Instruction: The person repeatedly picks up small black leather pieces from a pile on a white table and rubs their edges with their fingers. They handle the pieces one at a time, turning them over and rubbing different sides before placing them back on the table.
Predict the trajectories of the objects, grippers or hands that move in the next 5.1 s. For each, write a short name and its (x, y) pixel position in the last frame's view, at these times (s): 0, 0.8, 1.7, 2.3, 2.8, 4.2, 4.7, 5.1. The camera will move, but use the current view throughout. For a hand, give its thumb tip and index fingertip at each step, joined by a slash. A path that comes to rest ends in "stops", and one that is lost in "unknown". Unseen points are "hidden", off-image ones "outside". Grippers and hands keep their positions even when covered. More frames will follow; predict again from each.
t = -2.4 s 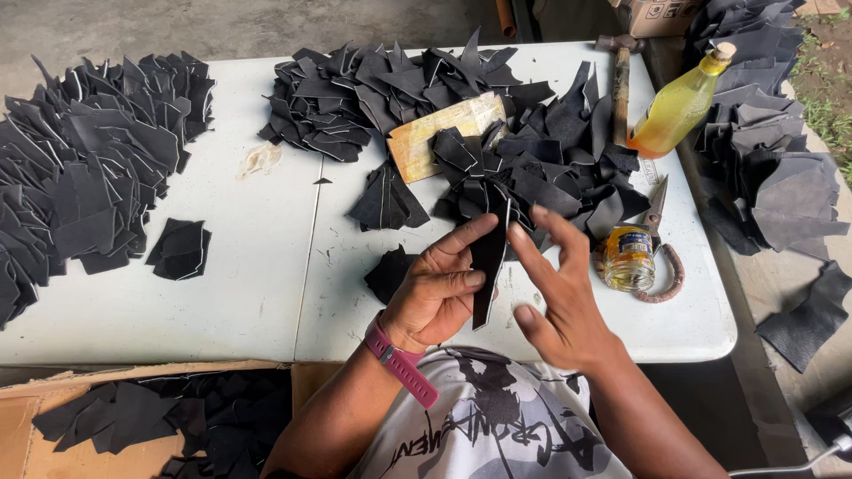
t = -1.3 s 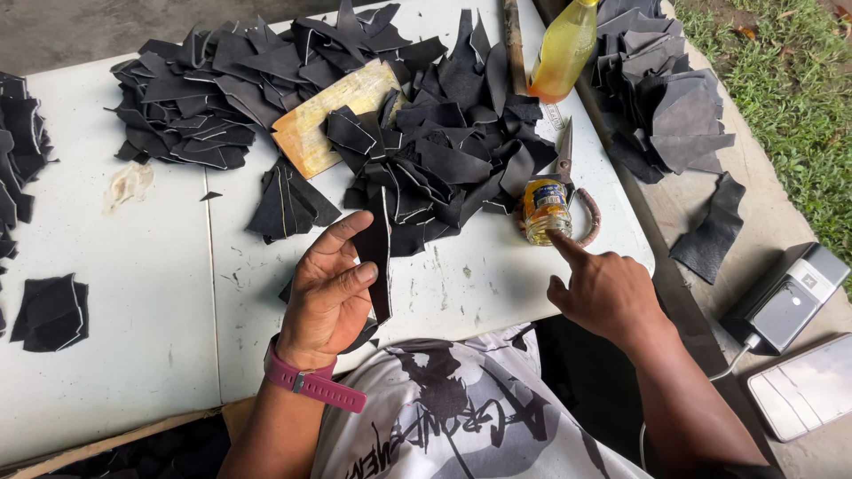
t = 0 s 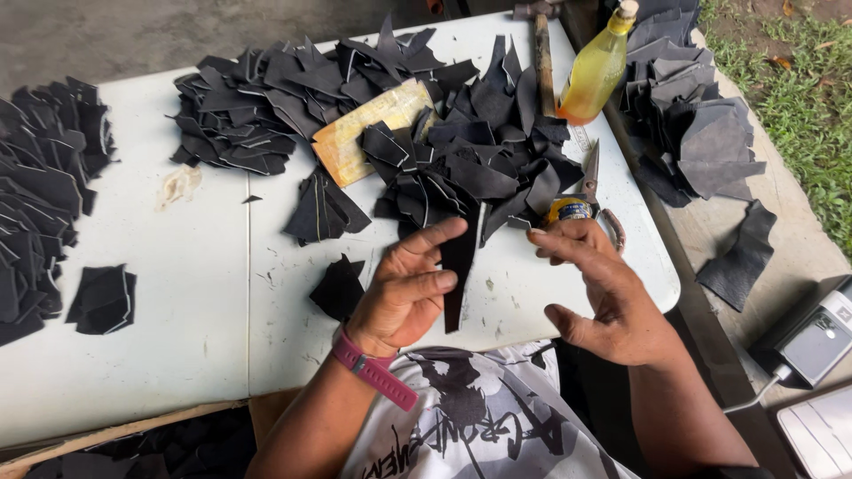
narrow black leather piece: (459, 263) (468, 266) (455, 245) (457, 256) (456, 269) (291, 210) (290, 218) (290, 218)
left hand: (452, 281)/(463, 222) (457, 284)/(470, 226) (447, 259)/(457, 203) (448, 271)/(458, 212) (443, 284)/(458, 227) (282, 207)/(262, 186) (274, 238)/(285, 224) (409, 256)/(396, 242)
right hand: (552, 322)/(535, 241) (518, 306)/(498, 233) (501, 361)/(462, 339) (495, 298)/(468, 260) (509, 259)/(508, 191) (497, 309)/(486, 249) (486, 315)/(472, 263) (497, 311)/(490, 267)

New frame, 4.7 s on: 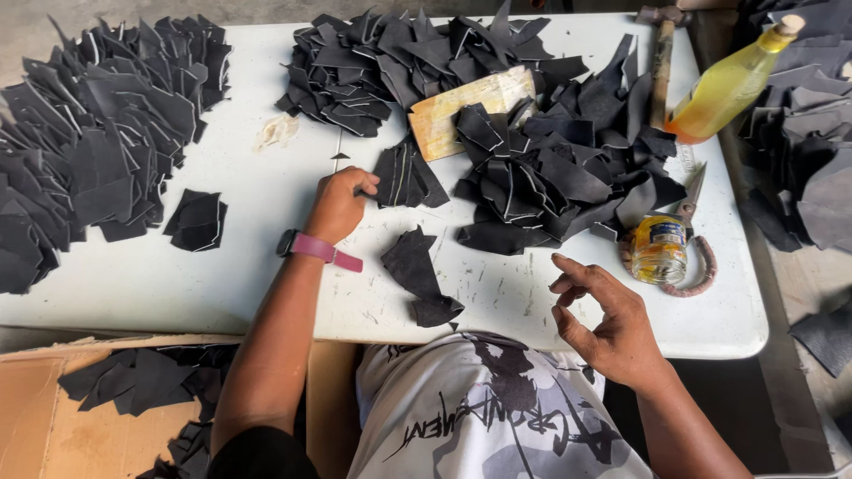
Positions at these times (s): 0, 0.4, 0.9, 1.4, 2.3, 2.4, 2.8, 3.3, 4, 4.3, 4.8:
black leather piece: (498, 238) (498, 238) (504, 243) (519, 254) (544, 232) (543, 231) (549, 261) (549, 273) (539, 271) (545, 253) (549, 233)
left hand: (357, 197)/(370, 186) (484, 240)/(474, 224) (473, 251)/(463, 233) (479, 257)/(478, 231) (520, 195)/(502, 167) (524, 186)/(507, 177) (537, 232)/(550, 190) (542, 247)/(554, 208) (533, 235)/(546, 194) (534, 226)/(543, 187) (539, 257)/(553, 194)
right hand: (556, 314)/(555, 258) (568, 313)/(570, 267) (644, 316)/(643, 276) (650, 316)/(652, 282) (578, 248)/(629, 195) (573, 251)/(623, 197) (630, 272)/(633, 209) (596, 268)/(584, 216) (577, 303)/(565, 244) (559, 298)/(595, 229) (570, 310)/(576, 240)

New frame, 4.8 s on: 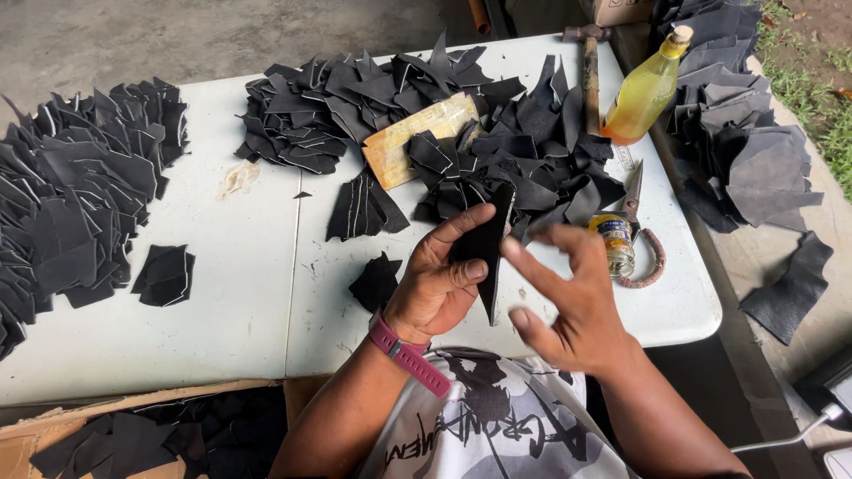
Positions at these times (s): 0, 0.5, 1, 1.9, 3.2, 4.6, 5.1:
black leather piece: (485, 246) (470, 243) (468, 236) (379, 300) (366, 277) stops
curved black leather piece: hidden hidden hidden hidden (454, 183) (496, 222) (479, 218)
left hand: (482, 269)/(489, 208) (469, 259)/(477, 202) (467, 255)/(470, 200) (362, 311)/(368, 313) (458, 189)/(451, 185) (489, 207)/(493, 177) (474, 185)/(471, 183)
right hand: (515, 316)/(511, 249) (504, 340)/(488, 284) (498, 344)/(484, 291) (530, 288)/(539, 254) (618, 309)/(607, 272) (514, 239)/(554, 174) (503, 247)/(547, 178)

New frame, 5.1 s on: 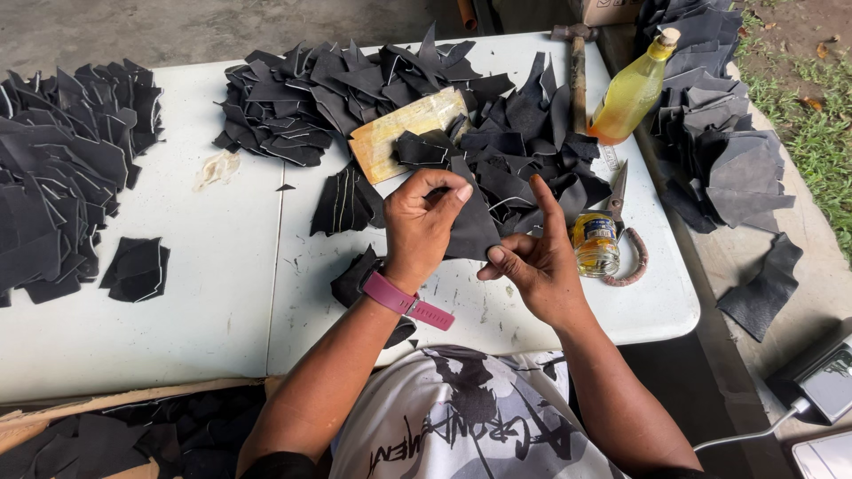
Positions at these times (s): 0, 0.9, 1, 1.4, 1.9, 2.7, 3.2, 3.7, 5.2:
curved black leather piece: (470, 220) (482, 245) (481, 246) (480, 248) (494, 221) (486, 230) (478, 228) (467, 221) (462, 239)
left hand: (466, 187)/(462, 184) (477, 244)/(490, 206) (476, 244)/(488, 205) (475, 239)/(487, 202) (480, 249)/(487, 173) (479, 254)/(480, 167) (470, 251)/(466, 162) (459, 244)/(452, 157) (455, 257)/(447, 193)
right hand: (494, 250)/(539, 180) (526, 272)/(518, 200) (525, 272)/(519, 200) (523, 304)/(503, 256) (502, 275)/(549, 209) (550, 295)/(515, 236) (537, 315)/(513, 252) (536, 327)/(517, 274) (473, 281)/(515, 191)

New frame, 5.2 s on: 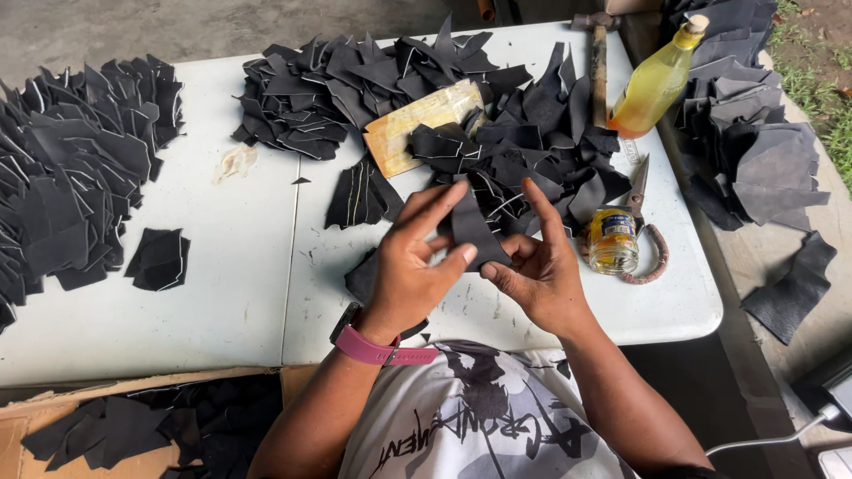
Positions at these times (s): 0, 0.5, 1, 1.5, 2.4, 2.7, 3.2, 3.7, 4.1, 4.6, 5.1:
curved black leather piece: (475, 232) (390, 211) (375, 267) (378, 275) stops
pointed black leather piece: hidden hidden hidden (484, 246) (506, 243) (495, 232) (480, 242) (485, 278) (489, 279) (489, 278) (488, 271)
left hand: (468, 249)/(461, 185) (389, 233)/(378, 222) (374, 290)/(369, 288) (387, 333)/(388, 325) (510, 250)/(478, 177) (488, 223)/(480, 166) (477, 224)/(469, 196) (491, 242)/(493, 218) (503, 252)/(515, 211) (502, 252)/(515, 209) (504, 244)/(515, 199)
right hand: (486, 274)/(530, 185) (485, 272)/(516, 193) (499, 270)/(531, 201) (482, 262)/(490, 193) (533, 239)/(618, 180) (555, 279)/(598, 226) (625, 306)/(613, 269) (611, 313)/(598, 272) (555, 310)/(550, 232) (553, 306)/(539, 243) (541, 320)/(527, 267)

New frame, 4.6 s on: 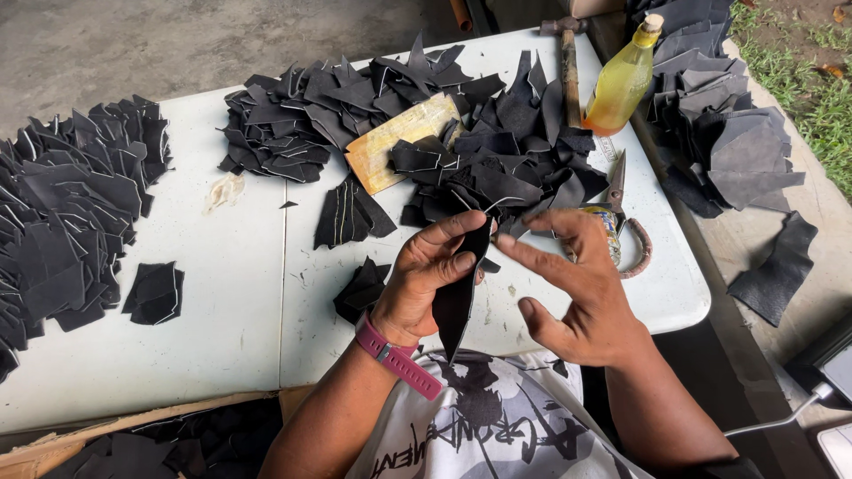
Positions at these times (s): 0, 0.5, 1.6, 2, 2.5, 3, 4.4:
pointed black leather piece: (459, 289) (457, 282) (468, 228) (474, 222) (471, 222) (479, 237) (424, 257)
left hand: (470, 261)/(479, 218) (470, 253)/(478, 209) (463, 260)/(470, 208) (466, 268)/(477, 195) (465, 268)/(476, 195) (468, 285)/(483, 205) (412, 270)/(414, 231)
right hand: (522, 312)/(501, 251) (510, 326)/(491, 275) (502, 318)/(493, 265) (506, 329)/(497, 260) (511, 357)/(492, 302) (509, 317)/(501, 255) (554, 257)/(559, 183)

